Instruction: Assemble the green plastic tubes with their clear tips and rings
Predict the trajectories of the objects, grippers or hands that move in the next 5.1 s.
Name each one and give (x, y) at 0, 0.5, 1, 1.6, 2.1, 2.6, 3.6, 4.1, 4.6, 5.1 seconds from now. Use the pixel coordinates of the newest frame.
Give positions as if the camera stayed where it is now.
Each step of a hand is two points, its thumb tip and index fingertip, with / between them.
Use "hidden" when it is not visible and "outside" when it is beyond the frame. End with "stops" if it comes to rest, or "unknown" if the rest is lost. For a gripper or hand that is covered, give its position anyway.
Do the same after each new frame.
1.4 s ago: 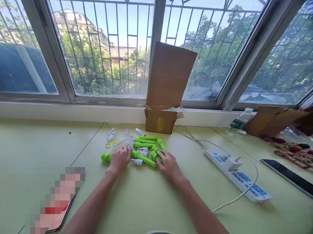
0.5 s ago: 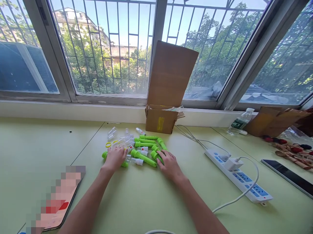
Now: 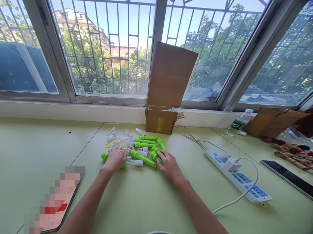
green plastic tube: (158, 159) (158, 159) (159, 159) (159, 158) (158, 153) (154, 159) stops
yellow plastic ring: hidden (125, 148) (130, 147) (136, 146) (139, 148) (142, 151) (143, 155) (143, 154) (141, 151) (140, 154)
left hand: (127, 152)/(124, 158) (121, 150)/(124, 150) (127, 147)/(130, 145) (132, 150)/(137, 149) (136, 152)/(138, 148) (142, 154)/(140, 147) (143, 155)/(143, 151) (144, 156)/(143, 152) (139, 154)/(140, 152) (141, 152)/(139, 151)
right hand: (158, 160)/(157, 153) (158, 160)/(157, 153) (158, 161)/(159, 158) (160, 161)/(160, 158) (161, 155)/(157, 150) (154, 161)/(152, 154) (153, 163)/(152, 157) stops

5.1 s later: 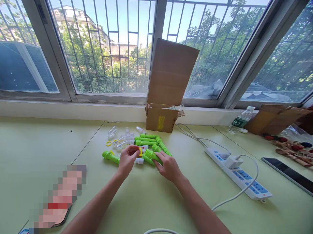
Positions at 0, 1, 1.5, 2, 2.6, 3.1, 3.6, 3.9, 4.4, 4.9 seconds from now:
yellow plastic ring: (141, 152) (144, 152) (148, 156) (148, 156) (149, 156) (149, 155) (150, 154) (150, 156) (150, 155) (150, 152)
left hand: (142, 151)/(140, 149) (150, 158)/(148, 151) (151, 163)/(151, 156) (150, 161)/(148, 159) (149, 160)/(147, 160) (148, 158)/(147, 158) (148, 158)/(148, 159) (149, 159)/(149, 161) (149, 159)/(148, 159) (149, 157)/(149, 157)
right hand: (155, 161)/(153, 156) (154, 162)/(153, 156) (155, 166)/(148, 150) (155, 166)/(148, 152) (156, 165)/(148, 152) (154, 164)/(149, 150) (155, 163)/(151, 149) (155, 164)/(148, 150) (156, 163)/(149, 148) (152, 160)/(152, 146)

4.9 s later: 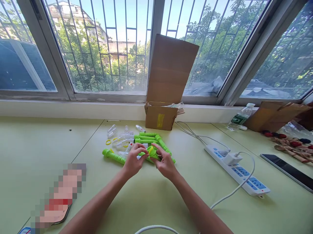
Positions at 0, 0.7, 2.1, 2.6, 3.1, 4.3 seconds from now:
yellow plastic ring: (150, 150) (146, 149) (143, 148) (144, 149) (144, 146) (146, 146)
left hand: (148, 155)/(148, 155) (144, 153)/(144, 152) (139, 151)/(140, 153) (142, 154)/(143, 156) (142, 152)/(142, 153) (143, 152)/(143, 153)

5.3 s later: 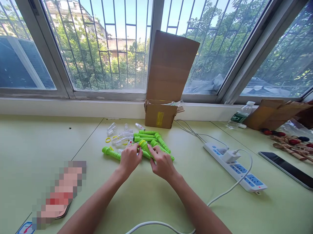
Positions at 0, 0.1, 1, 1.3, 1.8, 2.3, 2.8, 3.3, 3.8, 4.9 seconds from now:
yellow plastic ring: (142, 143) (142, 144) (142, 144) (142, 144) (140, 147) (136, 145) (137, 145) (140, 143) (138, 143) (141, 144)
left hand: (139, 149)/(139, 150) (139, 148)/(139, 150) (139, 150)/(139, 154) (140, 150)/(139, 153) (145, 150)/(142, 142) (141, 148)/(139, 142) (141, 148)/(138, 138) (137, 149)/(136, 147) (135, 150)/(136, 150) (140, 149)/(139, 151)
right hand: (153, 159)/(148, 145) (153, 159)/(147, 145) (152, 159)/(147, 146) (153, 158)/(148, 145) (151, 160)/(145, 149) (165, 158)/(165, 162) (149, 157)/(147, 157) (152, 156)/(151, 150) (151, 157)/(149, 150) (156, 154)/(153, 149)

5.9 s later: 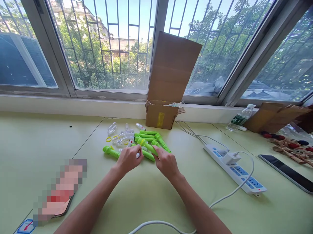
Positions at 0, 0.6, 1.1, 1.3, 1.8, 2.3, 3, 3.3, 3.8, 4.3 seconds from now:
left hand: (140, 152)/(141, 155) (140, 149)/(139, 153) (138, 149)/(138, 151) (138, 150)/(138, 152) (138, 151)/(139, 152) (139, 147)/(139, 149) (139, 149)/(139, 150) (139, 149)/(140, 153) (139, 151)/(139, 152) (141, 150)/(143, 144)

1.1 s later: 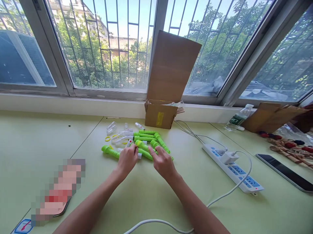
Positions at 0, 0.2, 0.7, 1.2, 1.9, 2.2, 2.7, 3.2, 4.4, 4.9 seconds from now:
green plastic tube: (146, 148) (146, 149) (147, 148) (147, 148) (146, 148) (145, 149) (146, 148) (151, 144) stops
yellow plastic ring: (139, 144) (139, 144) (140, 143) (141, 143) (139, 143) (139, 145) (139, 145) (144, 139) stops
left hand: (137, 149)/(137, 151) (137, 150)/(137, 152) (137, 151)/(138, 152) (138, 147)/(138, 149) (138, 149)/(138, 150) (138, 149)/(139, 152) (138, 151)/(138, 151) (139, 149)/(142, 143) (144, 153)/(145, 141) (144, 153)/(144, 140)
right hand: (158, 155)/(148, 147) (156, 155)/(146, 148) (156, 153)/(151, 145) (157, 153)/(151, 146) (157, 154)/(149, 148) (155, 156)/(147, 149) (156, 154)/(149, 147) (155, 152)/(154, 142) stops

